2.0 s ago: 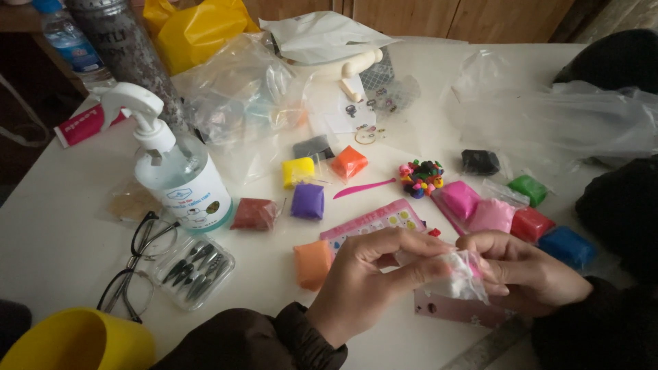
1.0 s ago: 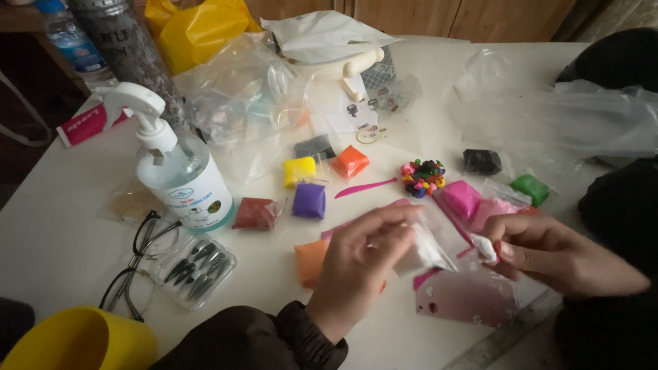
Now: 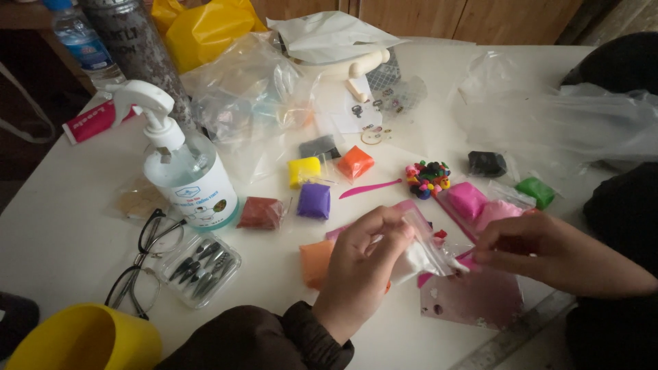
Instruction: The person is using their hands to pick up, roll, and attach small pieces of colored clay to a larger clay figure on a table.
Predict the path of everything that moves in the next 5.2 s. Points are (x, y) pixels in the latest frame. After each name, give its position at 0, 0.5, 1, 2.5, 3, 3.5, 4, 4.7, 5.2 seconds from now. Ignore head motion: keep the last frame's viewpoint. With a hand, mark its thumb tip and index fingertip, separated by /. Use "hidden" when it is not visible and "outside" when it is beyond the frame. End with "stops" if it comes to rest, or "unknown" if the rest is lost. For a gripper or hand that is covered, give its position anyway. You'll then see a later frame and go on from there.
small bag of white clay: (418, 255) (438, 262) (434, 260) (452, 262) (454, 277) (454, 279) (450, 280) (448, 278) (449, 261)
left hand: (404, 228)/(411, 243) (431, 245)/(433, 247) (429, 239)/(432, 243) (434, 252)/(431, 250) (434, 262)/(430, 263) (442, 271)/(433, 260) (436, 260)/(431, 260) (434, 259)/(428, 260) (428, 248)/(424, 249)
right hand: (480, 261)/(478, 270) (471, 268)/(467, 262) (453, 272)/(451, 276) (474, 250)/(479, 258) (468, 250)/(463, 260) (461, 260)/(462, 265) (455, 261)/(455, 263) (449, 264)/(446, 267) (469, 242)/(465, 249)

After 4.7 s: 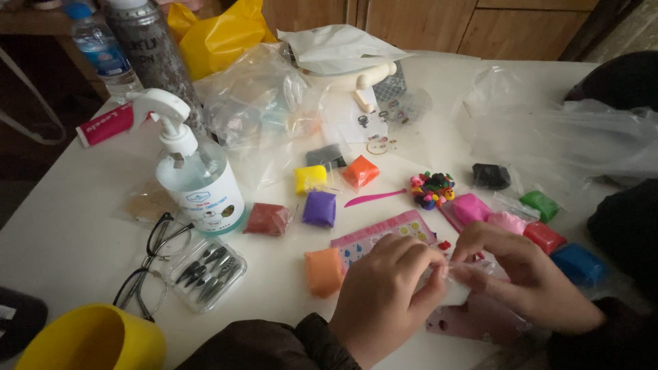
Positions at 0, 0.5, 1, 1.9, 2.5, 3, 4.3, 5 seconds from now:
small bag of white clay: (454, 288) (456, 271) (454, 277) (457, 280) (453, 289) (451, 288) (336, 207) (351, 210)
left hand: (441, 269)/(435, 269) (435, 257)/(431, 258) (435, 264)/(432, 269) (443, 265)/(442, 269) (447, 271)/(443, 273) (448, 272)/(441, 272) (302, 198)/(300, 184) (337, 203)/(329, 179)
right hand: (455, 273)/(452, 277) (475, 252)/(471, 260) (474, 261)/(462, 263) (470, 268)/(470, 278) (460, 281)/(458, 281) (460, 279)/(455, 282) (457, 314)/(442, 296) (458, 324)/(442, 301)

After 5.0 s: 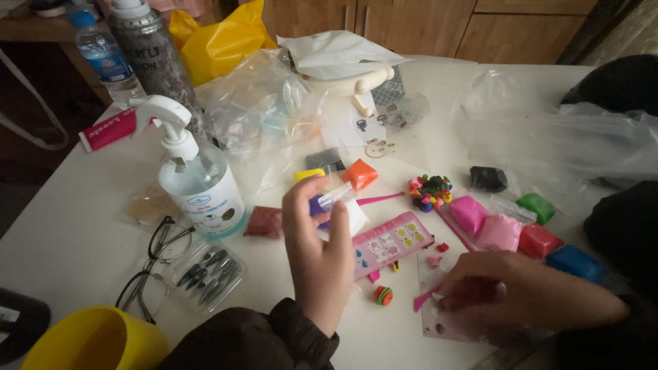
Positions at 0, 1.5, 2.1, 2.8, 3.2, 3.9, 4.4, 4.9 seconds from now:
small piece of white clay: (437, 297) (435, 300) hidden hidden hidden hidden (477, 232) (482, 228)
pink plastic sculpting knife: hidden hidden hidden (477, 263) (463, 250) (457, 254) (449, 252) (450, 247)
small piece of red-brown clay: hidden hidden hidden (500, 232) (495, 223) (480, 239) (475, 233) (490, 218)
left hand: (335, 206)/(327, 183) (352, 214)/(355, 196) (353, 216)/(356, 198) (467, 295)/(444, 296) (442, 273)/(434, 274) (445, 274)/(439, 273) (436, 267)/(430, 270) (430, 264)/(434, 257)
right hand: (456, 325)/(440, 303) (449, 310)/(426, 298) (441, 309)/(431, 312) (498, 241)/(491, 230) (494, 231)/(478, 222) (477, 244)/(473, 235) (474, 244)/(466, 241) (488, 233)/(479, 236)

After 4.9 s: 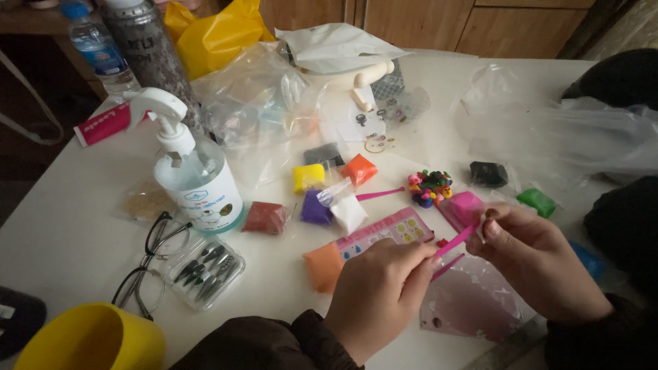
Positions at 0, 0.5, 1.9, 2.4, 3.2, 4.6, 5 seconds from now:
small piece of white clay: (483, 224) hidden (477, 221) (476, 239) (436, 268) (455, 256) (453, 256)
pink plastic sculpting knife: (452, 244) (434, 237) (360, 215) (363, 227) (346, 233) stops
small piece of red-brown clay: (491, 214) (487, 213) (469, 220) (466, 243) hidden hidden hidden
left hand: (431, 260)/(435, 254) (419, 249)/(416, 256) (349, 224)/(346, 230) (348, 230)/(341, 227) (431, 266)/(417, 276) (443, 262)/(454, 267) (450, 261)/(444, 259)
right hand: (490, 229)/(481, 232) (496, 225)/(486, 214) (483, 231)/(479, 220) (474, 245)/(472, 236) (456, 264)/(429, 245) (463, 255)/(425, 224) (450, 273)/(428, 215)

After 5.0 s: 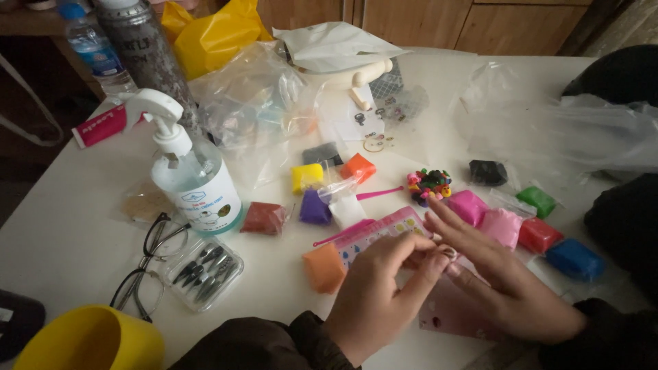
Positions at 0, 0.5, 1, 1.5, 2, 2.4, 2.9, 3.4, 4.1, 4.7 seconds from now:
small piece of white clay: (448, 254) (453, 265) (447, 258) (428, 240) (425, 219) (430, 213) (431, 237) (443, 256) (436, 252) (413, 255)
left hand: (445, 259)/(440, 258) (455, 275)/(429, 283) (448, 268)/(436, 268) (399, 237)/(392, 254) (408, 235)/(414, 219) (422, 254)/(423, 204) (422, 242)/(426, 233) (436, 261)/(443, 243) (433, 262)/(431, 251) (433, 258)/(411, 256)
right hand: (446, 271)/(424, 214) (462, 278)/(437, 282) (460, 252)/(465, 280) (458, 230)/(449, 249) (465, 232)/(448, 252) (454, 271)/(427, 228) (452, 250)/(427, 247) (443, 265)/(431, 257) (447, 254)/(425, 247) (449, 269)/(420, 245)

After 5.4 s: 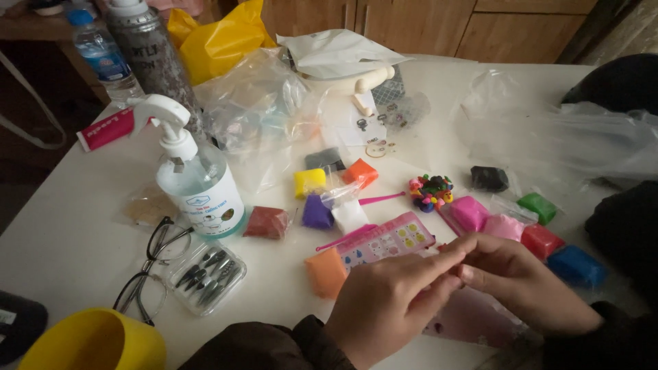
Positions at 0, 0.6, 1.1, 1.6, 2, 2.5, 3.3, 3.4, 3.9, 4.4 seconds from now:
small piece of white clay: (455, 271) (447, 262) (443, 262) (439, 267) (437, 262) (441, 260) (437, 251) (434, 251) (434, 245) (443, 251)
left hand: (454, 280)/(471, 239) (443, 268)/(442, 260) (439, 270)/(442, 244) (435, 274)/(437, 265) (437, 268)/(435, 265) (433, 266)/(436, 263) (422, 256)/(426, 256) (418, 252)/(422, 249) (431, 255)/(432, 247) (445, 268)/(443, 257)
right hand: (459, 276)/(440, 263) (449, 271)/(435, 265) (449, 269)/(445, 285) (446, 272)/(440, 290) (452, 265)/(447, 283) (455, 264)/(445, 277) (470, 238)/(465, 260) (475, 231)/(469, 261) (468, 243)/(460, 255) (455, 267)/(447, 265)

